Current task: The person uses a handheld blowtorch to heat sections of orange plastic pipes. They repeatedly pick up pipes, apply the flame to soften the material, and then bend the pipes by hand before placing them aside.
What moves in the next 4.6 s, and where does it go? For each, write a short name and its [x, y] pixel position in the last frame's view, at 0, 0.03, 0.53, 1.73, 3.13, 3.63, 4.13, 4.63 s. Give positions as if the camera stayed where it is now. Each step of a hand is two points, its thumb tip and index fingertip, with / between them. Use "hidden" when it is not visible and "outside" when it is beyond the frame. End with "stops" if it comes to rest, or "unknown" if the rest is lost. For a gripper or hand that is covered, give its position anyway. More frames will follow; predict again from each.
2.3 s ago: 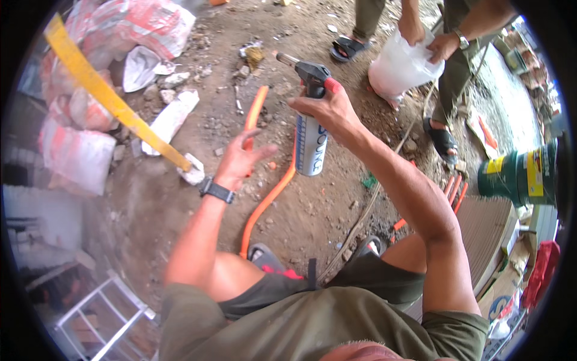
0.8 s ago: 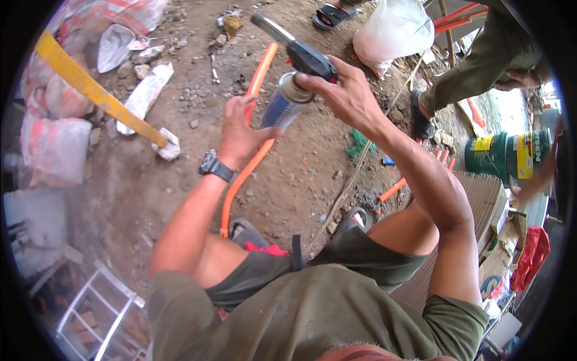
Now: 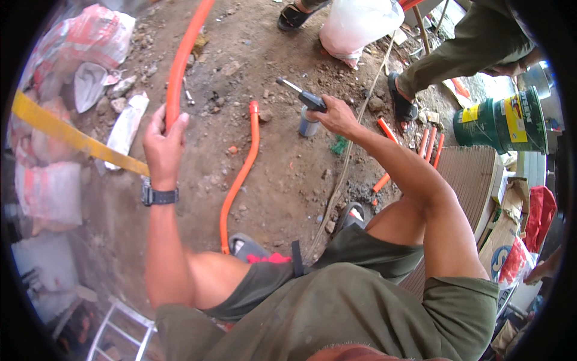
blowtorch with gas canister: [310, 115] [310, 115] [312, 119] [308, 128] [310, 153] stops
short curved orange pipe: [179, 68] [183, 67] [186, 65] [213, 70] [210, 75] [230, 80] [252, 121] [271, 135]
left hand: [185, 116]/[175, 104] [187, 117]/[178, 104] [175, 122]/[171, 111] [196, 127]/[186, 113] [202, 129]/[191, 113] [213, 132]/[204, 116] [227, 151]/[225, 130] [254, 166]/[249, 149]
right hand: [309, 115]/[320, 108] [308, 115]/[319, 108] [310, 118]/[313, 105] [299, 132]/[310, 121] [333, 155]/[336, 150] [343, 163]/[335, 147] [310, 123]/[306, 97] [312, 134]/[306, 121]

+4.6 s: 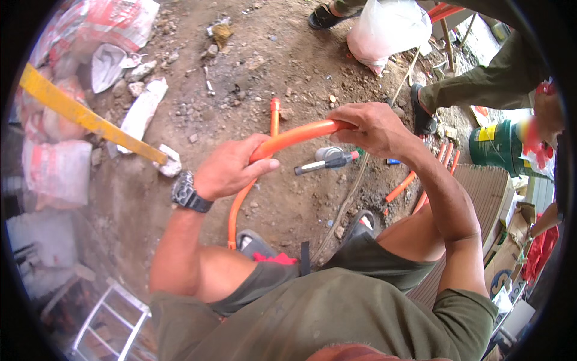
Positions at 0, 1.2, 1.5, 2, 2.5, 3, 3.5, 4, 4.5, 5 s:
short curved orange pipe: [296, 135] [288, 164] [288, 164] [307, 138] [301, 123] [300, 119] [298, 117] [300, 118] [305, 118] [310, 135]
left hand: [275, 166]/[271, 147] [273, 199]/[265, 200] [264, 214]/[260, 203] [287, 163]/[272, 168] [268, 149]/[252, 148] [268, 148]/[251, 142] [263, 149]/[251, 137] [265, 140]/[248, 133] [273, 152]/[259, 150] [287, 160]/[276, 158]
right hand: [337, 139]/[332, 125] [304, 166]/[304, 164] [315, 163]/[321, 155] [354, 147]/[368, 133] [351, 136]/[364, 125] [350, 134]/[361, 124] [348, 134]/[360, 124] [352, 129]/[359, 120] [360, 120]/[367, 107] [354, 135]/[359, 121]

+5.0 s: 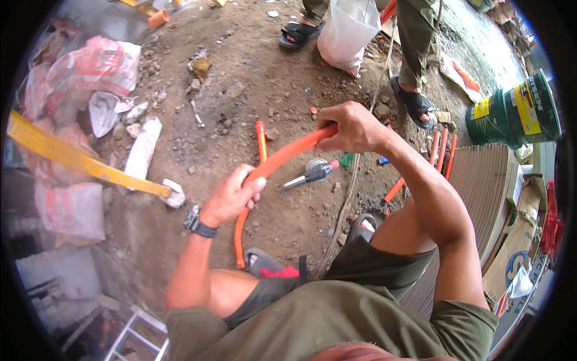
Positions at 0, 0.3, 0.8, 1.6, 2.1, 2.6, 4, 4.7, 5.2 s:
short curved orange pipe: [281, 156] [274, 196] [269, 212] [273, 219] [260, 193] [260, 191] [267, 151] [265, 160] [239, 202]
left hand: [264, 183]/[257, 182] [273, 211]/[266, 207] [275, 226]/[263, 222] [263, 245]/[261, 234] [227, 206]/[235, 180] [207, 204]/[204, 189] [244, 196]/[239, 194] [243, 206]/[240, 204] [229, 250]/[225, 248]
right hand: [324, 148]/[327, 132] [305, 186]/[306, 165] [292, 208]/[297, 190] [313, 196]/[307, 181] [327, 150]/[325, 141] [337, 135]/[332, 117] [315, 153]/[323, 141] [315, 156]/[324, 149] [279, 180]/[302, 173]

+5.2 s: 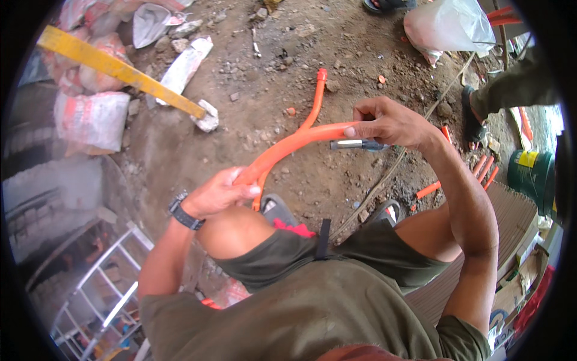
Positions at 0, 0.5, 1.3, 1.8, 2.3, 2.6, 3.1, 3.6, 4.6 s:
short curved orange pipe: [293, 143] [283, 149] [340, 194] [345, 188] [347, 184] [345, 184] [347, 185] [347, 186] [348, 180]
left hand: [263, 191]/[257, 187] [260, 188]/[254, 185] [304, 208]/[300, 207] [344, 197]/[335, 192] [345, 193]/[336, 191] [345, 194]/[336, 191] [345, 191]/[331, 197] [344, 190]/[331, 198] [355, 184]/[348, 181]
right hand: [347, 135]/[367, 137] [337, 139]/[359, 145] [378, 213]/[368, 193] [355, 188]/[352, 164] [355, 188]/[351, 161] [354, 188]/[350, 161] [360, 198]/[365, 191] [368, 213]/[374, 209] [372, 180]/[381, 193]

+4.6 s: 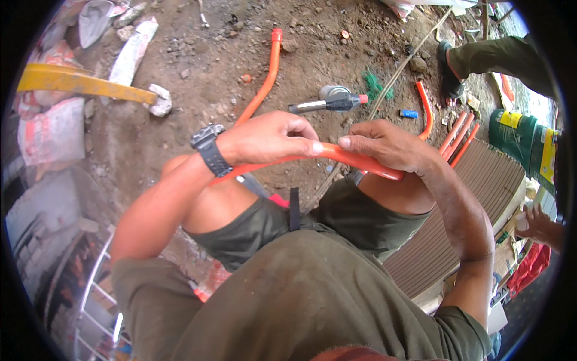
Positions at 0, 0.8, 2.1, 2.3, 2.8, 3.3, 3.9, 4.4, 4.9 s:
blowtorch with gas canister: [336, 98] [336, 98] [336, 98] [336, 98] [336, 98] [336, 98] [317, 86] [280, 87] [246, 107]
short curved orange pipe: [311, 150] [329, 121] [284, 84] [297, 93] [305, 101] stops
small blue lighter: [409, 114] [409, 114] [409, 114] [409, 114] [408, 115] [412, 96] [343, 81] [326, 68] [305, 54]
left hand: [320, 153]/[313, 149] [252, 188]/[256, 165] [268, 109]/[264, 97] [280, 117]/[274, 105] [311, 137]/[298, 122] [357, 110]/[326, 87] [304, 78]/[304, 61] [259, 44]/[259, 49] [198, 84]/[233, 71]
right hand: [340, 147]/[352, 159] [354, 179]/[363, 168] [404, 84]/[403, 80] [411, 108]/[407, 100] [406, 116]/[403, 111] [402, 97]/[400, 91] [332, 69]/[328, 65] [293, 69]/[290, 72] [281, 48]/[294, 55]

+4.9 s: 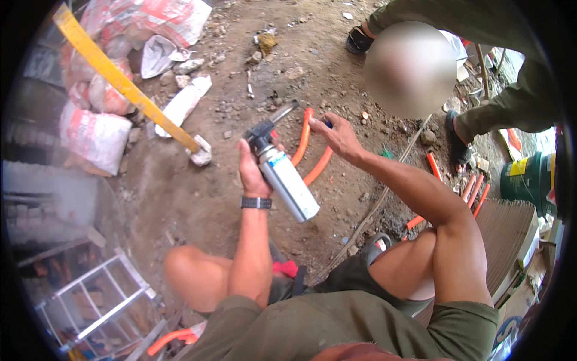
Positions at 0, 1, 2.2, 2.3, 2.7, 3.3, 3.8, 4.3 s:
blowtorch with gas canister: [277, 167] [284, 178] [286, 180] [286, 180] [271, 179] [285, 177] [295, 172] [323, 155]
small blue lighter: [327, 124] [331, 125] [331, 124] [334, 127] [369, 160] [373, 182] [375, 175] [375, 175]
left hand: [242, 140]/[270, 136] [253, 141]/[280, 144] [253, 141]/[280, 147] [251, 140]/[278, 146] [235, 146]/[258, 151] [245, 145]/[263, 151] [255, 152]/[271, 163] [334, 166]/[312, 148]
right hand: [311, 122]/[321, 131] [320, 131]/[328, 120] [320, 133]/[326, 124] [321, 136]/[330, 130] [368, 168]/[370, 163] [373, 183]/[373, 175] [297, 193]/[299, 162] [334, 170]/[319, 141]

